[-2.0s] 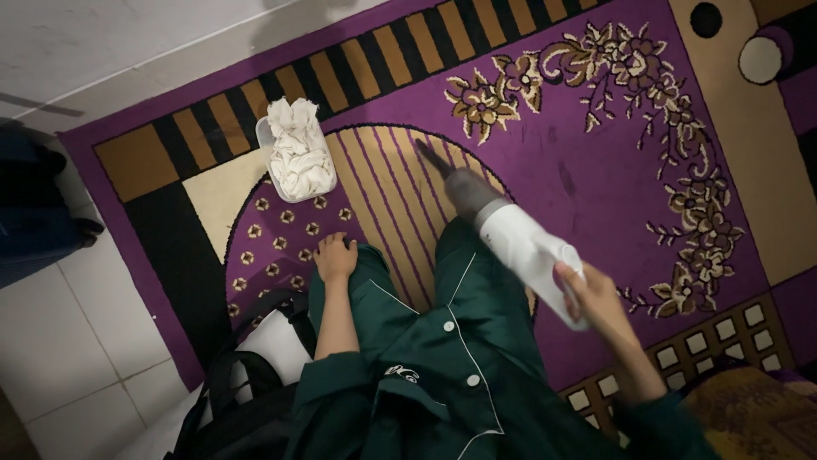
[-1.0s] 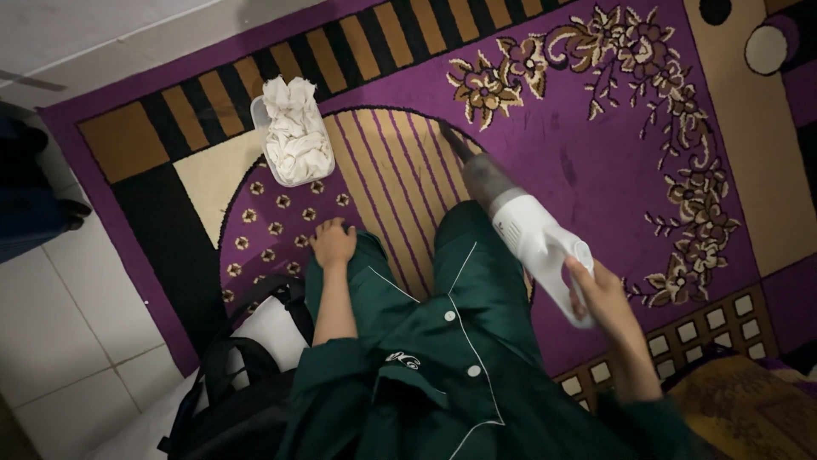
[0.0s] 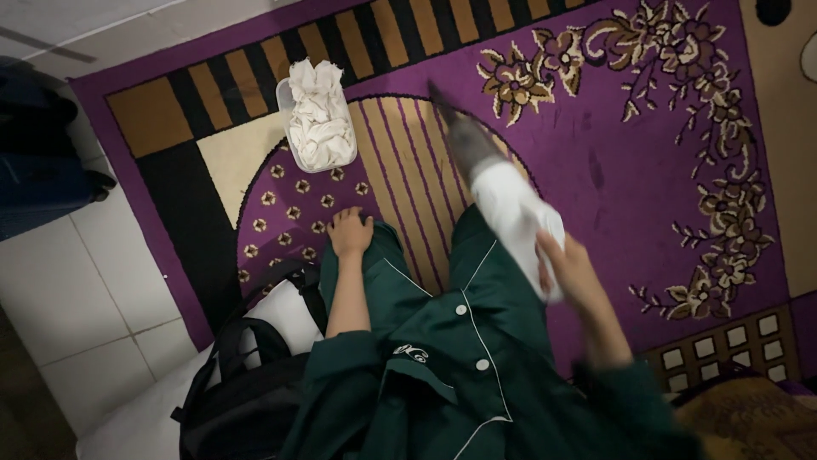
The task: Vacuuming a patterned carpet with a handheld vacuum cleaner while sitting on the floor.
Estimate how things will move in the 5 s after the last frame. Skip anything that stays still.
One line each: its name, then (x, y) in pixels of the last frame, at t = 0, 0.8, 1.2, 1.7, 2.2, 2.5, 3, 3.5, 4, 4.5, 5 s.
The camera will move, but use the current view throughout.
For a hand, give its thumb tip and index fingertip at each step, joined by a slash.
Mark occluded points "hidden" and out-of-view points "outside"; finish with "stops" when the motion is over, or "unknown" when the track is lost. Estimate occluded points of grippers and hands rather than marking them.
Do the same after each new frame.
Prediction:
white handheld vacuum cleaner: (503, 194) (475, 247) (450, 190) (518, 254) (438, 196) (490, 264) (524, 235) (436, 222) (411, 217) (374, 217) (213, 181)
left hand: (371, 217)/(359, 209) (507, 300)/(490, 282) (486, 238)/(481, 225) (552, 315)/(553, 294) (452, 253)/(453, 243) (419, 236)/(422, 236) (386, 250)/(385, 245) (396, 251)/(392, 246) (312, 317)/(308, 311) outside (283, 421)/(246, 455)
right hand: (542, 234)/(539, 252) (509, 300)/(500, 292) (482, 243)/(477, 235) (579, 308)/(581, 300) (483, 250)/(481, 239) (547, 315)/(544, 304) (609, 273)/(589, 243) (509, 259)/(490, 225) (487, 255)/(473, 228) (435, 253)/(427, 236) (249, 229)/(253, 212)

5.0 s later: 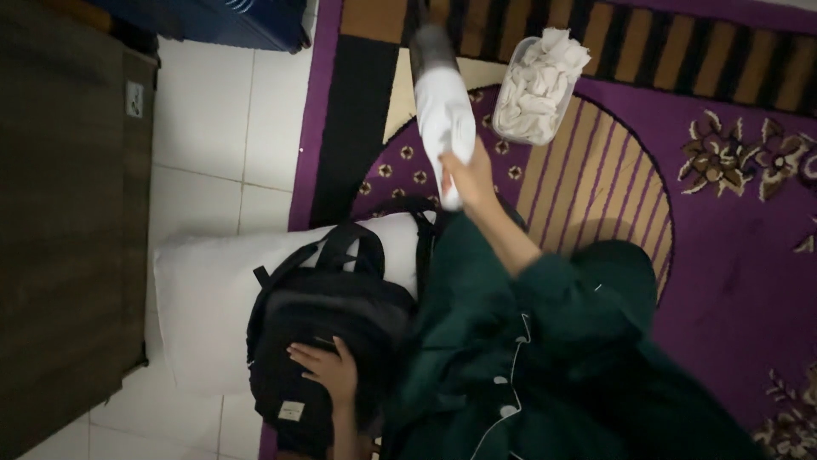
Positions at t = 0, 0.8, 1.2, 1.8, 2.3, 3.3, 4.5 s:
white handheld vacuum cleaner: (442, 100) (449, 142) (429, 134) (396, 97) (393, 87) (398, 201) (446, 202)
left hand: (337, 334)/(292, 343) (344, 320)/(299, 334) (346, 316)/(300, 333) (348, 318)/(302, 334) (348, 318)/(301, 336) (347, 312)/(302, 330) (347, 310)/(302, 329)
right hand: (444, 159)/(451, 145) (477, 203)/(477, 195) (463, 189)/(462, 179) (427, 151)/(432, 145) (428, 134)/(432, 136) (446, 255)/(439, 241) (509, 251)/(505, 240)

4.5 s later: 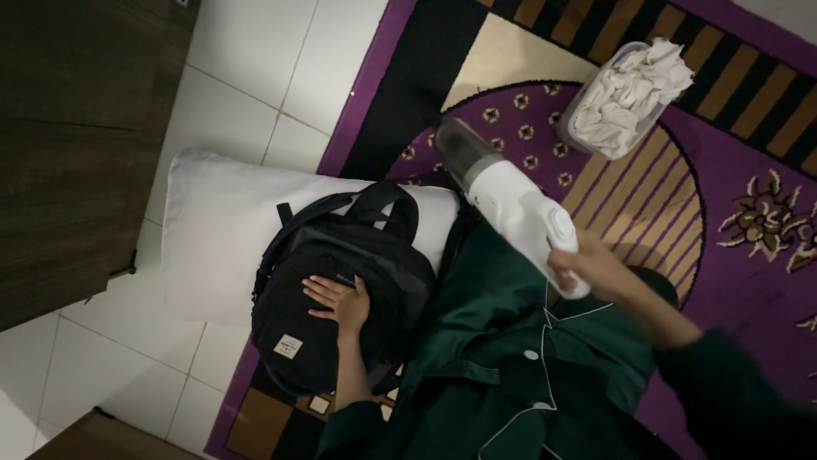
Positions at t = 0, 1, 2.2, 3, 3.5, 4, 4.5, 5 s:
white handheld vacuum cleaner: (502, 193) (554, 201) (595, 141) (570, 176) (581, 168) (579, 176) (582, 164) (572, 188)
black backpack: (342, 291) (342, 291) (342, 291) (348, 317) (334, 312) (334, 304) stops
left hand: (360, 272)/(310, 279) (358, 274)/(307, 281) (313, 282)/(243, 264) (307, 324)/(273, 309) (276, 327)/(258, 322) (286, 281)/(259, 262) (286, 283)/(271, 269) (290, 284)/(273, 272)
right hand: (554, 259)/(550, 247) (615, 269)/(610, 259) (633, 214)/(631, 205) (619, 252)/(618, 243) (626, 233)/(626, 229) (627, 241)/(622, 234) (630, 226)/(627, 223) (618, 255)/(616, 244)

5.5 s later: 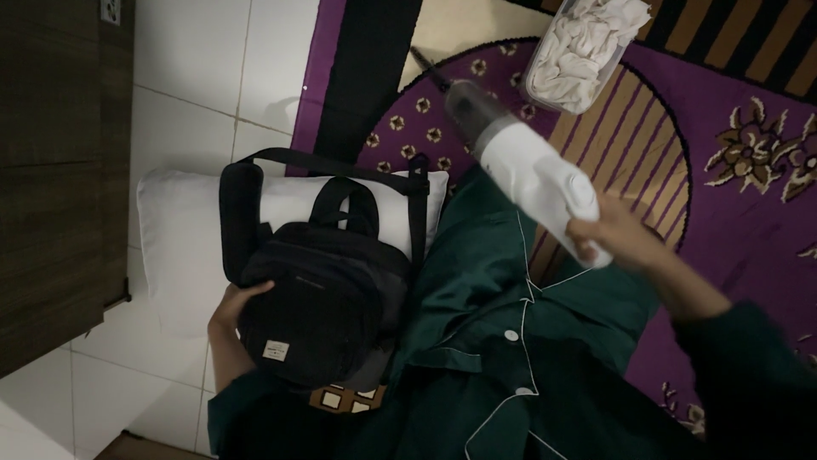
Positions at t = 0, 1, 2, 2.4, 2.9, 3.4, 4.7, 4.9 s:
white handheld vacuum cleaner: (514, 158) (542, 123) (535, 182) (510, 112) (542, 178) (560, 208) (556, 225) (554, 223)
black backpack: (324, 298) (335, 345) (228, 67) (275, 15) outside hidden outside outside
left hand: (272, 282)/(265, 278) (306, 373)/(276, 367) (148, 161)/outside (201, 36)/outside outside unknown
right hand: (568, 231)/(563, 216) (600, 184)/(599, 183) (580, 248)/(575, 232) (545, 184)/(543, 173) (577, 253)/(571, 225) (602, 279)/(606, 251) (598, 303)/(602, 268) (595, 299)/(602, 268)

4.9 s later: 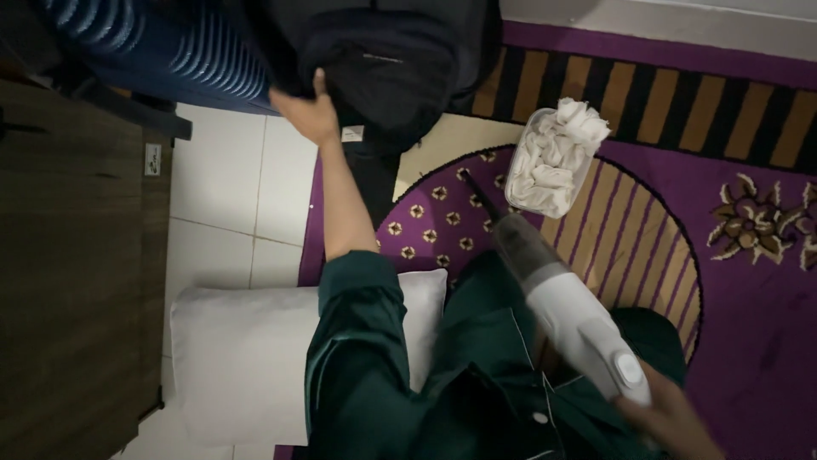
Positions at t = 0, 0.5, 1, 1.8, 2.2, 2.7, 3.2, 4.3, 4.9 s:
white handheld vacuum cleaner: (563, 308) (541, 295) (563, 323) (678, 196) (630, 197) (662, 191) (644, 197) (619, 185) (618, 173)
clear plastic container of crumpled tissues: (555, 160) (555, 160) (555, 160) (507, 177) (414, 203) (425, 228) (422, 235) stops
left hand: (322, 73)/(272, 83) (336, 127)/(295, 148) (379, 122)/(335, 121) (450, 204)/(449, 189) (377, 243)/(370, 228) (391, 266)/(387, 250) (393, 275)/(390, 260) stops
right hand: (617, 394)/(621, 355) (583, 378)/(581, 343) (636, 437)/(626, 395) (674, 271)/(677, 265) (639, 271)/(642, 257) (675, 262)/(672, 252) (662, 265)/(667, 267) (630, 256)/(628, 245) (630, 242)/(631, 235)

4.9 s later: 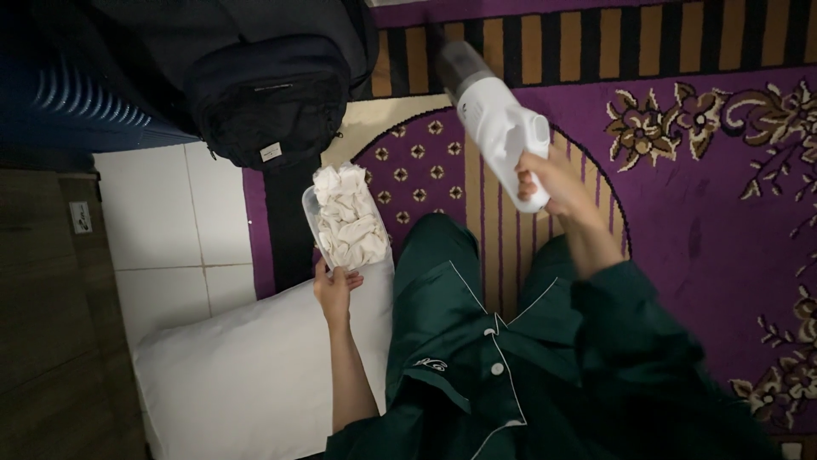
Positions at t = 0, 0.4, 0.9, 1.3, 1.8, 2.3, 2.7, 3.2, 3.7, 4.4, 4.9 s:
white handheld vacuum cleaner: (489, 111) (491, 112) (496, 121) (512, 172) (491, 166) (480, 156) (495, 216) (490, 216) (508, 216) (506, 169) (550, 188)
clear plastic container of crumpled tissues: (347, 218) (353, 216) (349, 219) (348, 221) (350, 221) (352, 220) (353, 212) stops
left hand: (339, 265)/(332, 254) (344, 263)/(340, 252) (342, 267)/(337, 256) (343, 269)/(338, 257) (343, 268)/(338, 256) (346, 266)/(341, 254) (350, 252)/(348, 242) (357, 245)/(350, 236) (386, 248)/(386, 248) (461, 236)/(456, 231) (467, 236)/(460, 229)
right hand: (517, 168)/(517, 162) (525, 168)/(525, 160) (526, 172)/(528, 172) (553, 225)/(554, 227) (518, 227)/(519, 218) (505, 221)/(507, 209) (515, 276)/(518, 261) (503, 265)/(512, 255) (517, 262)/(528, 256) (516, 217)/(533, 203) (570, 234)/(597, 196)

